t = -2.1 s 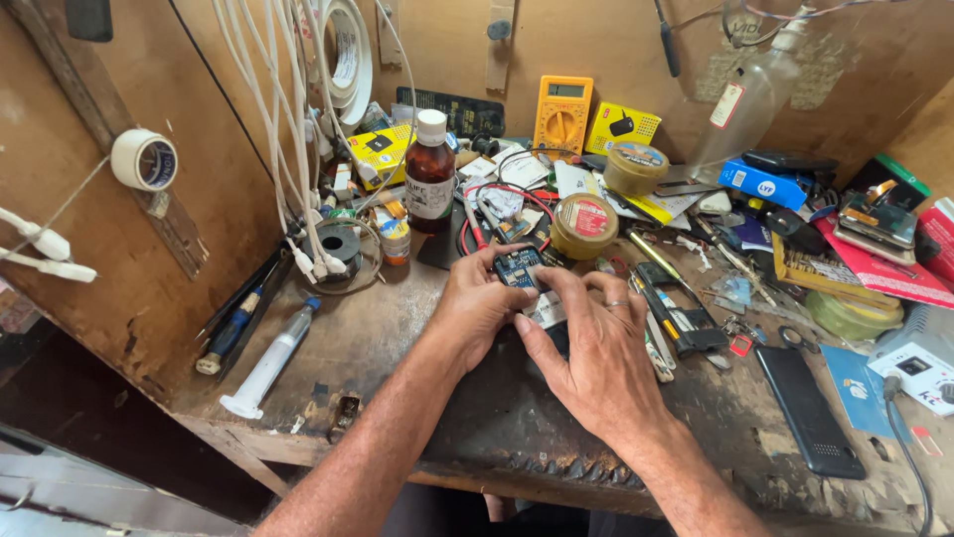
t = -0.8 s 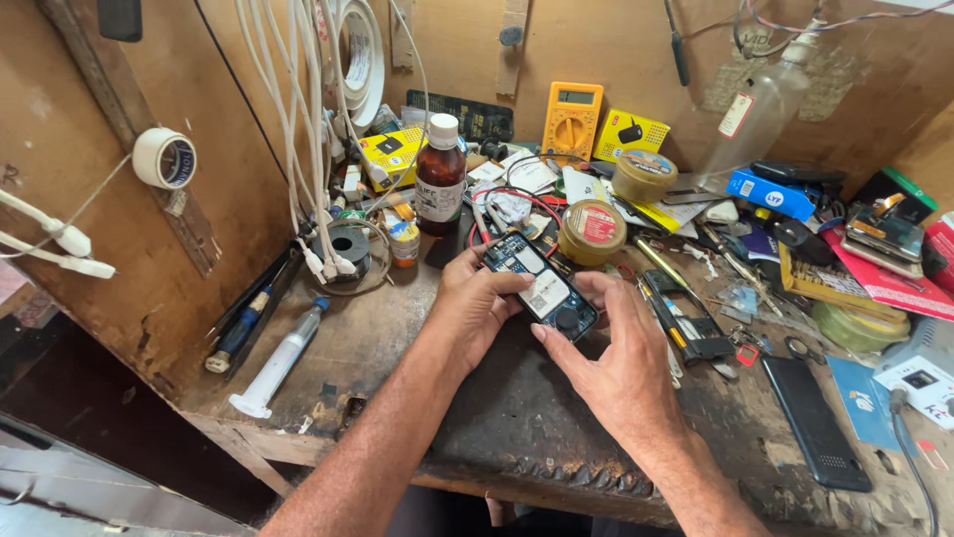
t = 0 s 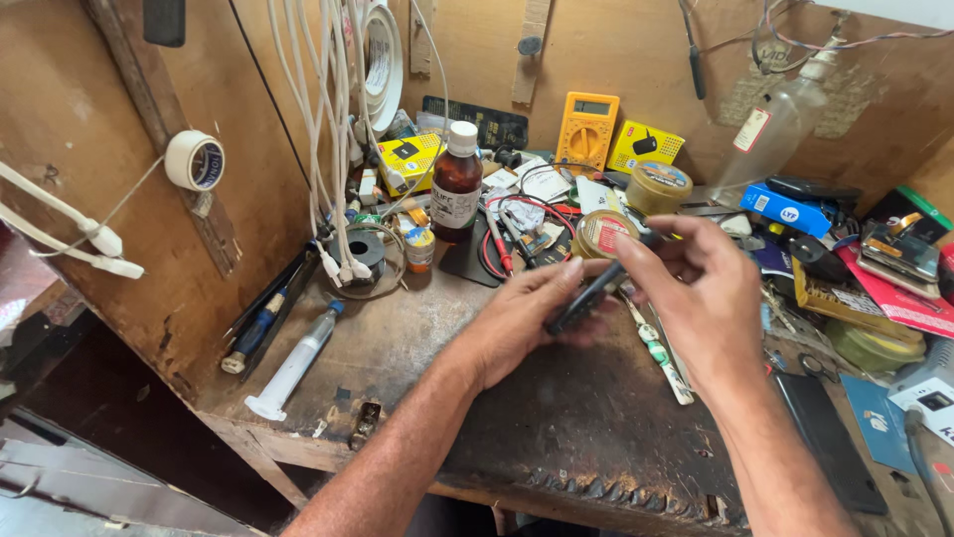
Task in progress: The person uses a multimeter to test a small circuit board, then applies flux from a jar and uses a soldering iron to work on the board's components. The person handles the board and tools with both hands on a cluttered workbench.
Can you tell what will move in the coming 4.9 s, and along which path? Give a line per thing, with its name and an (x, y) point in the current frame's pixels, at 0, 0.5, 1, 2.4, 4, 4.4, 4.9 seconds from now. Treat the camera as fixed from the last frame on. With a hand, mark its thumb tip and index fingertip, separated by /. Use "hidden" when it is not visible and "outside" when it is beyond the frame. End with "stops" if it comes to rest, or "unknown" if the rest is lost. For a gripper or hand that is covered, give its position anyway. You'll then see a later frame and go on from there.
phone circuit board with attached screen: (599, 286) (588, 278) (597, 286) (632, 315) (632, 315) (626, 294) (596, 291)
black phone front housing: (599, 291) (582, 279) (599, 288) (645, 330) (645, 330) (636, 305) (613, 295)
metal tweezers: (680, 355) (680, 355) (680, 355) (680, 355) (680, 355) (680, 355) (667, 311)
left hand: (568, 263)/(601, 275) (556, 250)/(603, 272) (575, 272)/(595, 281) (904, 372)/(909, 275) outside (618, 297)/(600, 266) (597, 316)/(573, 281)
right hand: (625, 248)/(643, 228) (588, 273)/(603, 263) (595, 303)/(609, 291) outside outside (731, 343)/(733, 339) (670, 327)/(683, 332)

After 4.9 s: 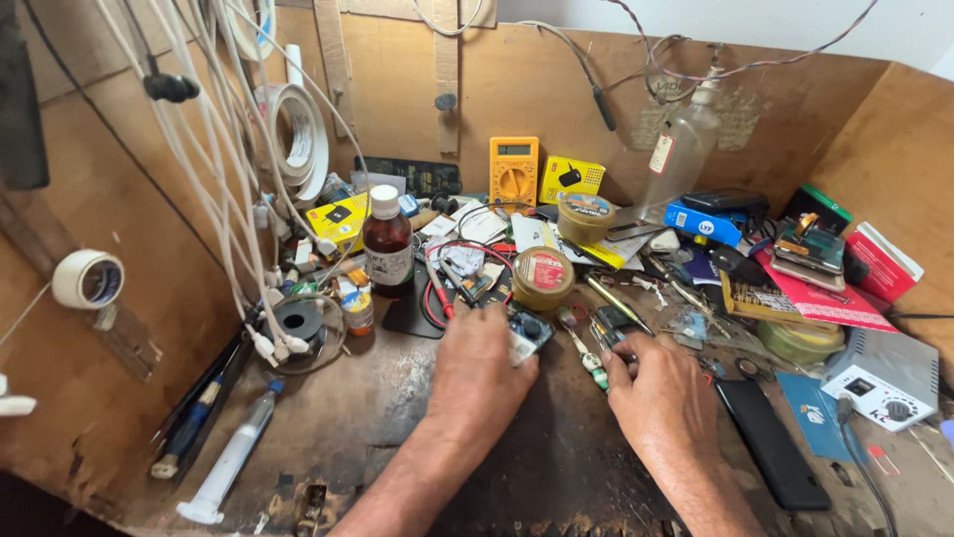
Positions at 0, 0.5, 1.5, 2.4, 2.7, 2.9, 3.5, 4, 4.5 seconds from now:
phone circuit board with attached screen: (522, 337) (507, 336) (491, 313) (488, 312) (491, 309) (495, 309) (495, 321) stops
black phone front housing: (537, 340) (510, 376) (479, 329) (480, 322) (484, 317) (491, 312) (481, 334) (481, 337) (504, 322)
metal tweezers: (604, 339) (599, 338) (508, 369) (509, 364) (527, 350) (537, 349) (562, 343) (536, 335) (522, 328)
left hand: (531, 358)/(503, 328) (499, 288)/(520, 301) (465, 289)/(487, 269) (465, 289)/(476, 272) (473, 286)/(484, 279) (484, 288)/(490, 284) (475, 297)/(498, 289) (471, 298)/(493, 288) (462, 287)/(468, 267)
right hand: (605, 358)/(619, 360) (609, 347)/(623, 351) (515, 372)/(523, 367) (518, 375)/(528, 367) (536, 362)/(544, 353) (547, 359)/(555, 352) (570, 355)/(580, 359) (543, 339)/(556, 340) (535, 329)/(540, 340)

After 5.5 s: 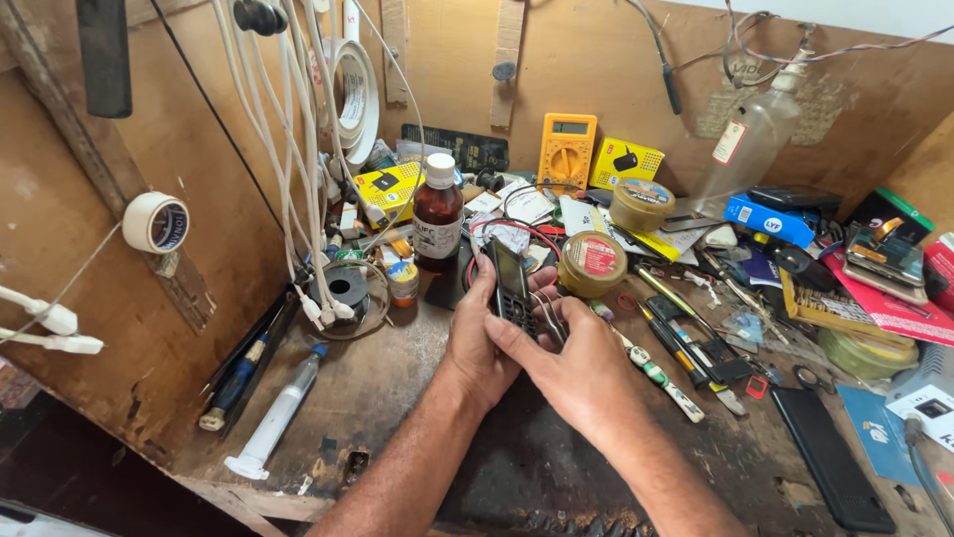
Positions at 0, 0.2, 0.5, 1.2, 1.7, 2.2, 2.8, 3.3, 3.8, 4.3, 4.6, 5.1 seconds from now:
phone circuit board with attached screen: (507, 291) (514, 291) (518, 316) (526, 311) (543, 327) (556, 347) (545, 344) (545, 336) (532, 348) (533, 337) stops
black phone front housing: (511, 288) (519, 288) (553, 284) (694, 328) (680, 319) (692, 318) stops
black rubber phone keypad: (516, 313) (524, 313) (533, 358) (540, 360) (683, 304) stops
metal tweezers: (555, 321) (564, 316) (598, 317) (576, 350) (725, 292) (648, 324) (606, 322) (607, 301) (616, 333) (564, 354) (547, 362) (543, 361)
left hand: (482, 259)/(547, 273) (490, 262)/(544, 274) (507, 265)/(548, 273) (507, 271)/(551, 270) (531, 280)/(558, 287) (562, 371)/(548, 319) (553, 375)/(533, 305) (557, 369)/(526, 292) (521, 368)/(499, 312) (517, 371)/(501, 309) stops
right hand: (495, 328)/(539, 328) (505, 328)/(542, 322) (546, 316)/(573, 310) (522, 380)/(572, 350) (666, 312)/(716, 312) (633, 334)/(653, 333) (584, 336)/(592, 337) (567, 306)/(569, 321) (590, 329)/(587, 359) (565, 364)/(573, 352) (553, 374)/(561, 364) (550, 370)/(559, 360)

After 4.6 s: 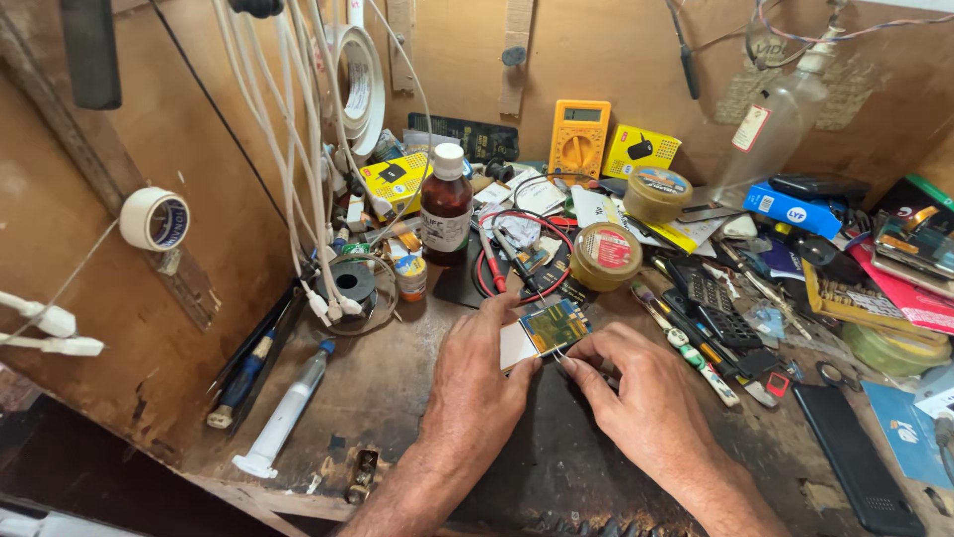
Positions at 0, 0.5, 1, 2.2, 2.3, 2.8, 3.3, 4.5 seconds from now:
phone circuit board with attached screen: (547, 328) (544, 329) (546, 323) (555, 304) (557, 304) (558, 311) (559, 309) (549, 311)
metal tweezers: (562, 357) (558, 355) (562, 339) (574, 321) (578, 322) (580, 325) (574, 322) (591, 300)
left hand: (530, 365)/(512, 302) (528, 364)/(509, 300) (530, 355)/(514, 292) (541, 331)/(526, 279) (541, 331)/(525, 280) (544, 331)/(529, 287) (546, 338)/(544, 309) (541, 339)/(519, 272)
right hand: (569, 368)/(577, 358) (566, 364)/(575, 354) (568, 346)/(578, 338) (581, 331)/(589, 318) (583, 332)/(589, 318) (582, 326)/(589, 315) (583, 324)/(591, 321) (566, 303)/(582, 309)

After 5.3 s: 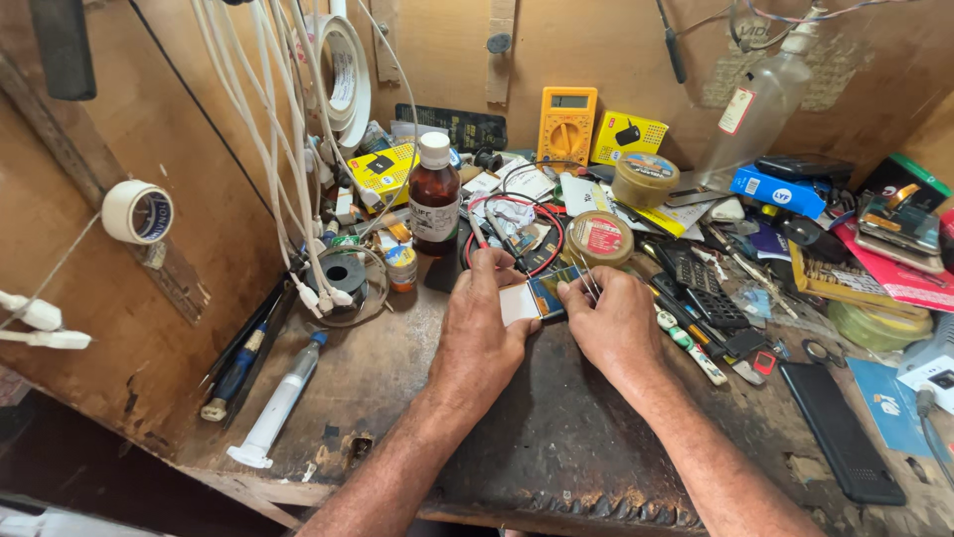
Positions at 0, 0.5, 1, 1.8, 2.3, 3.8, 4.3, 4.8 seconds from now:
phone circuit board with attached screen: (541, 297) (540, 298) (542, 299) (558, 294) (564, 289) (570, 302) stops
metal tweezers: (586, 280) (587, 279) (588, 283) (586, 285) (582, 305) hidden (774, 331) (774, 331)
left hand: (531, 323)/(505, 263) (533, 326)/(508, 262) (498, 293)/(486, 274) (551, 329)/(549, 274) (550, 328)/(540, 255) (828, 375)/(933, 286) outside outside
right hand: (562, 285)/(579, 298) (560, 289)/(580, 300) (560, 290)/(578, 301) (563, 291)/(579, 298) (591, 318)/(571, 287) outside outside outside

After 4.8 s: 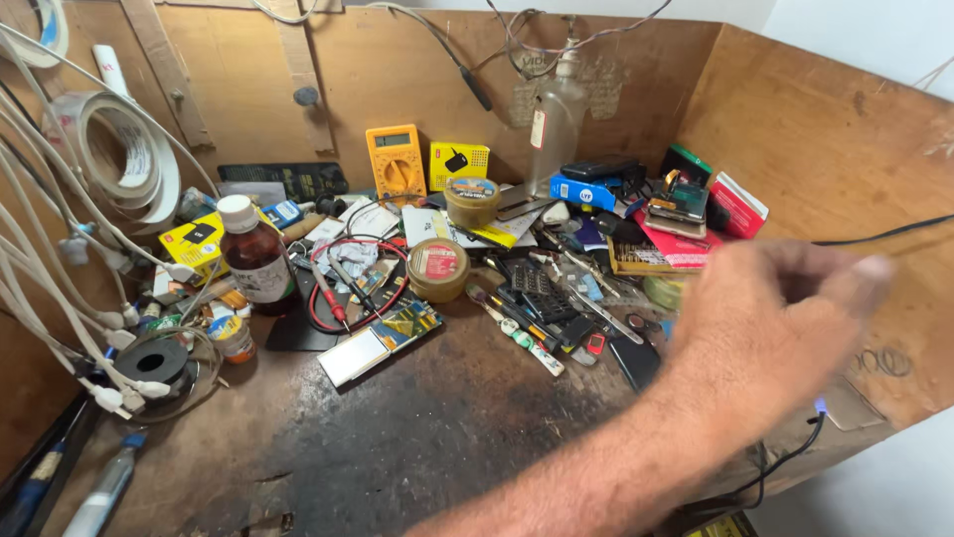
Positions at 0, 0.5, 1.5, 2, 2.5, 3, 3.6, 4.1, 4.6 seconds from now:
phone circuit board with attached screen: (388, 336) (388, 336) (379, 319) (375, 312) (373, 309) stops
black and orange soldering iron: (826, 341) (653, 260) (560, 327) (519, 334) (533, 351) (519, 333) (502, 347) stops
left hand: (872, 271)/(846, 282) (601, 223)/(619, 255) (363, 346)/(351, 304) (363, 347)/(343, 286) (355, 345)/(327, 283) (351, 339)/(320, 279) (350, 340)/(320, 281) stops
right hand: (722, 414)/(750, 360) (660, 428)/(676, 356) (517, 317)/(510, 311) (482, 334)/(477, 308) (486, 352)/(487, 330) (480, 338)/(472, 309) (465, 362)/(449, 350) (453, 363)/(451, 343) (457, 362)/(455, 342)

